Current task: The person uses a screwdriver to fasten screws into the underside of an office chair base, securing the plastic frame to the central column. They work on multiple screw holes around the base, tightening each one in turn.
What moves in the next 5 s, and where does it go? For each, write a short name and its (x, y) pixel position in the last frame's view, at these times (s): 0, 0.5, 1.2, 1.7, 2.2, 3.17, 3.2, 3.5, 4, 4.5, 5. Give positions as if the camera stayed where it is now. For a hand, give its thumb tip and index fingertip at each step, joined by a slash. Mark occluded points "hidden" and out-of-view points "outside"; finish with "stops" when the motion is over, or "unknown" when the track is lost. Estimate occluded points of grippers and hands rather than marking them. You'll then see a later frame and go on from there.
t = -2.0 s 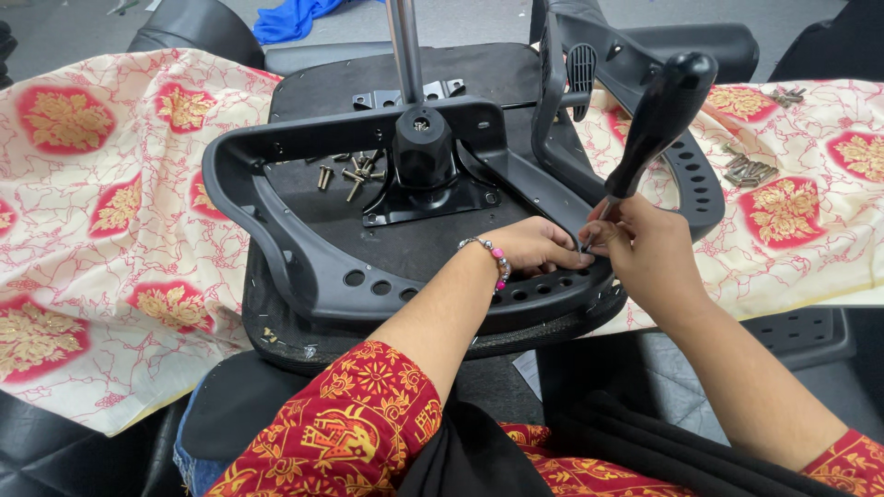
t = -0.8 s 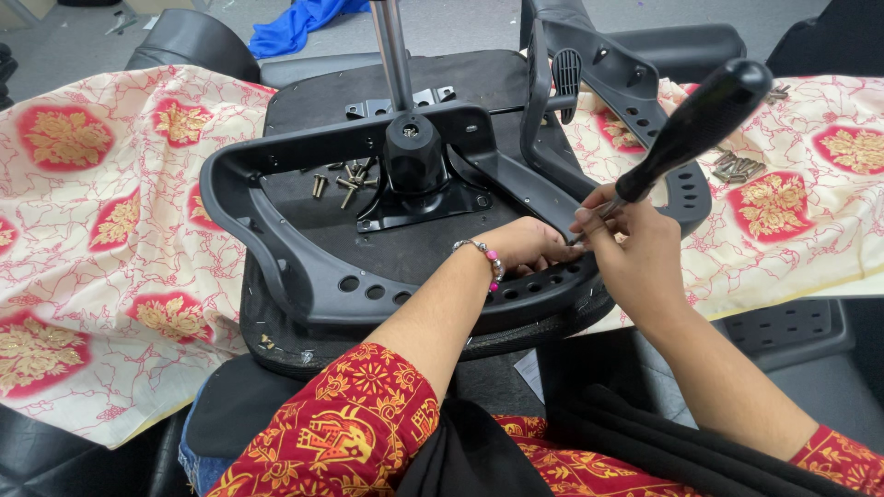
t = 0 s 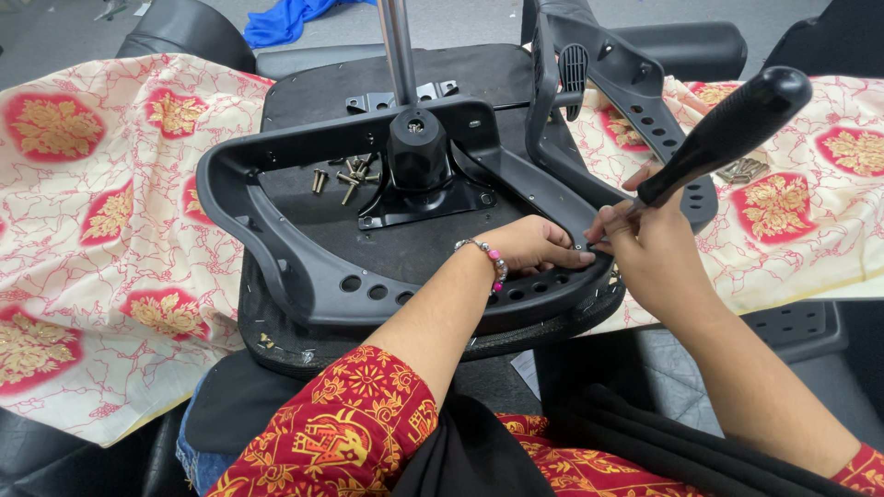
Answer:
black-handled screwdriver: (693, 160) (687, 149) (671, 155) (705, 172) (691, 175) (652, 148) (643, 141) (638, 132) (637, 134) (668, 127) (722, 175)
left hand: (590, 261)/(561, 267) (590, 259)/(568, 268) (588, 258)/(565, 269) (576, 246)/(566, 261) (578, 242)/(563, 258) (578, 240)/(563, 254) (578, 240)/(564, 253) (586, 253)/(564, 260) stops
right hand: (612, 211)/(632, 185) (610, 214)/(623, 188) (599, 219)/(615, 193) (616, 220)/(632, 207) (609, 223)/(630, 207) (605, 215)/(618, 192) (603, 213)/(616, 188) (594, 208)/(613, 189) (579, 212)/(611, 186) (631, 189)/(627, 176) (637, 198)/(645, 196)

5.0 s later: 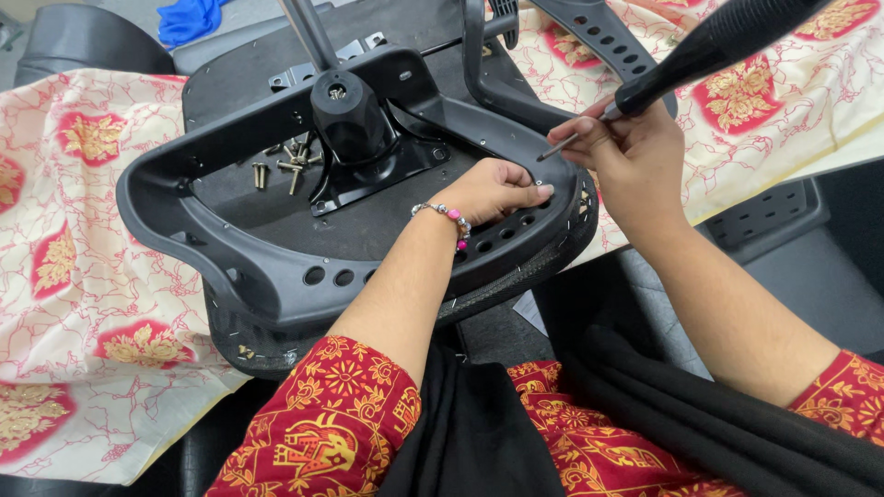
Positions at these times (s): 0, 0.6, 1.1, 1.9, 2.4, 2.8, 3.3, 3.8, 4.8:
black-handled screwdriver: (670, 72) (616, 68) (620, 75) (544, 55) (533, 35) (507, 50) (528, 49) (484, 75) (498, 64)
right hand: (586, 119)/(594, 115) (566, 123)/(575, 114) (570, 123)/(581, 118) (527, 140)/(544, 124) (525, 116)/(546, 42) (522, 82)/(512, 94) (526, 104)/(515, 70) (487, 116)/(495, 103) (465, 84)/(486, 120)

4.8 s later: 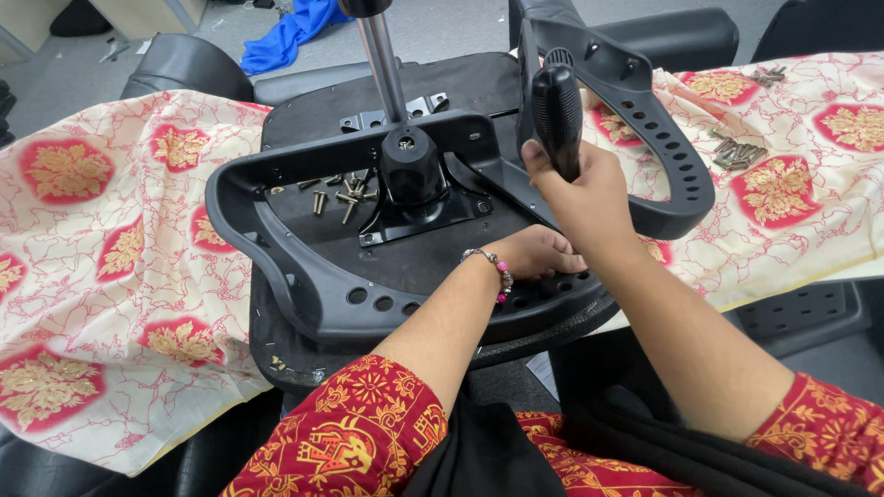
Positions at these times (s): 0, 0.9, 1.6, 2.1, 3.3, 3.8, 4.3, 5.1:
black-handled screwdriver: (562, 141) (554, 152) (545, 152) (570, 150) (554, 152) (536, 156) (533, 156) (528, 151)
left hand: (588, 266)/(571, 275) (590, 268)/(565, 279) (590, 265)/(559, 274) (590, 266)/(558, 275) (566, 272)/(572, 277) (569, 263)/(572, 262) stops
right hand: (531, 153)/(543, 185) (516, 197)/(552, 209) (552, 175)/(533, 188) (585, 176)/(551, 185) (557, 186)/(552, 174) (539, 195)/(549, 178) (535, 195)/(550, 170) (542, 190)/(548, 168)

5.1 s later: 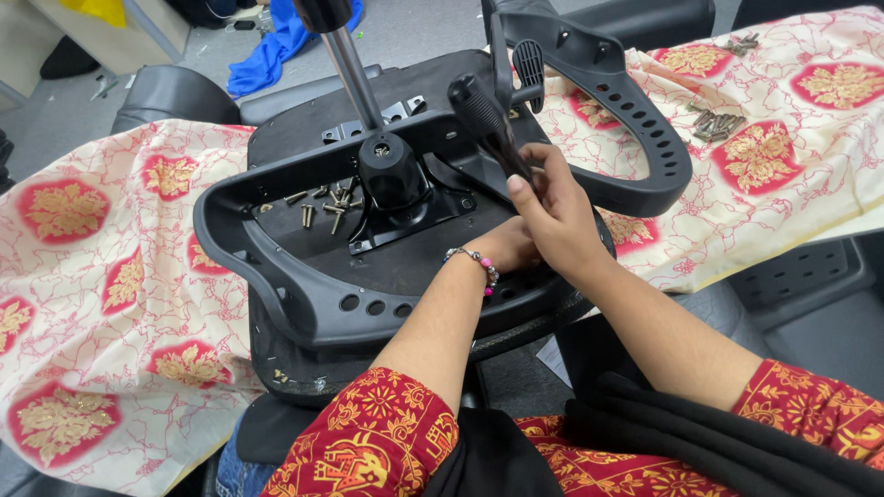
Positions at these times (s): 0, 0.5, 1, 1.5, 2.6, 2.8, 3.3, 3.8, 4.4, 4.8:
black-handled screwdriver: (499, 145) (502, 146) (544, 136) (526, 146) (604, 138) (596, 146) (597, 145) (579, 137) (566, 137) (562, 135)
right hand: (517, 182)/(522, 160) (519, 178)/(521, 171) (526, 174)/(541, 148) (536, 177)/(532, 167) (584, 167)/(577, 147) (576, 172)/(575, 150) (566, 175)/(592, 143) (560, 166)/(581, 140) (554, 169)/(567, 142) (553, 170)/(557, 148)

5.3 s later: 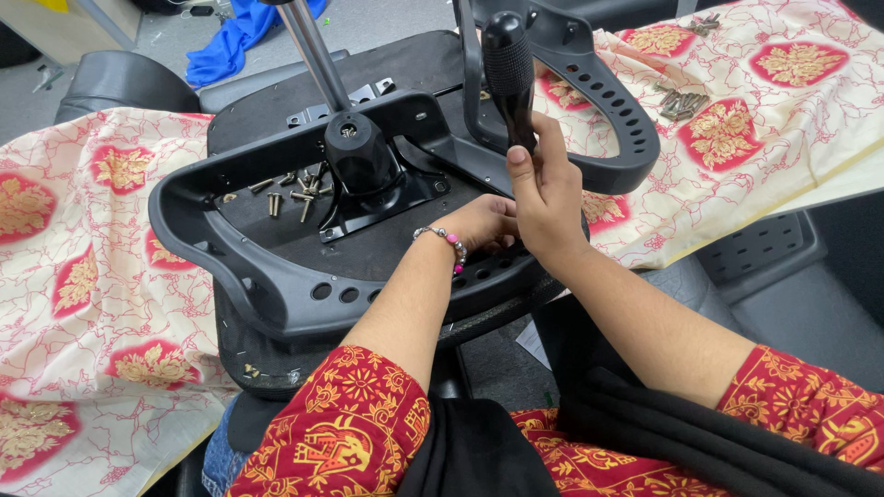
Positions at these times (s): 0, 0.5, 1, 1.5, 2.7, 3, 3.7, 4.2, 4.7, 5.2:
black-handled screwdriver: (517, 110) (566, 104) (563, 107) (561, 108) (533, 101) (487, 117) (484, 114) (472, 125) (491, 117) (484, 120)
right hand: (516, 146)/(522, 119) (550, 138)/(556, 118) (547, 142)/(558, 121) (539, 140)/(552, 119) (537, 131)/(529, 113) (506, 143)/(498, 134) (491, 147)/(501, 142) (480, 159)/(494, 148) (479, 151)/(520, 139) (489, 153)/(490, 136)

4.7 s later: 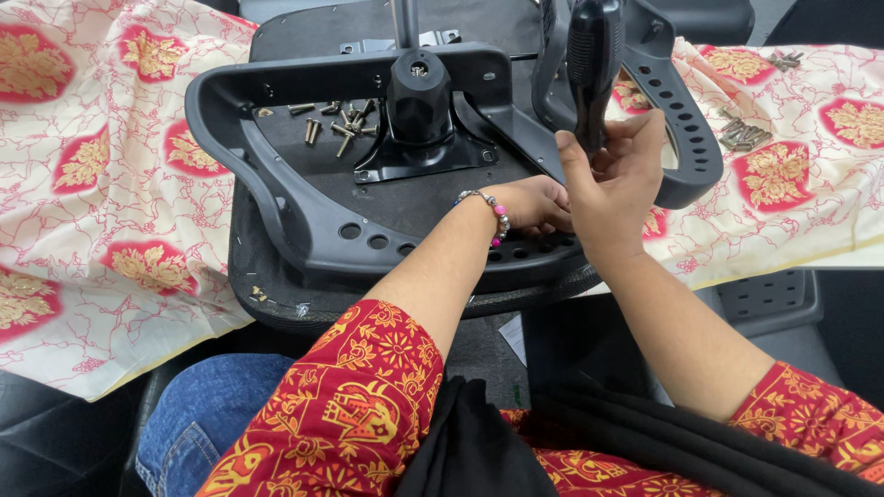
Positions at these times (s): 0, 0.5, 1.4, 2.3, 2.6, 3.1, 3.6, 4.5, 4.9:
black-handled screwdriver: (591, 99) (586, 100) (481, 180) (481, 180) (481, 180) (481, 180) (481, 180) (481, 180) (488, 169)
right hand: (566, 132)/(612, 131) (582, 136)/(582, 120) (496, 181)/(489, 100) (692, 394)/(700, 372) (692, 397)/(697, 379) (681, 313)/(683, 303) (739, 264)/(723, 269) (550, 178)/(524, 154) (541, 159)/(537, 158)

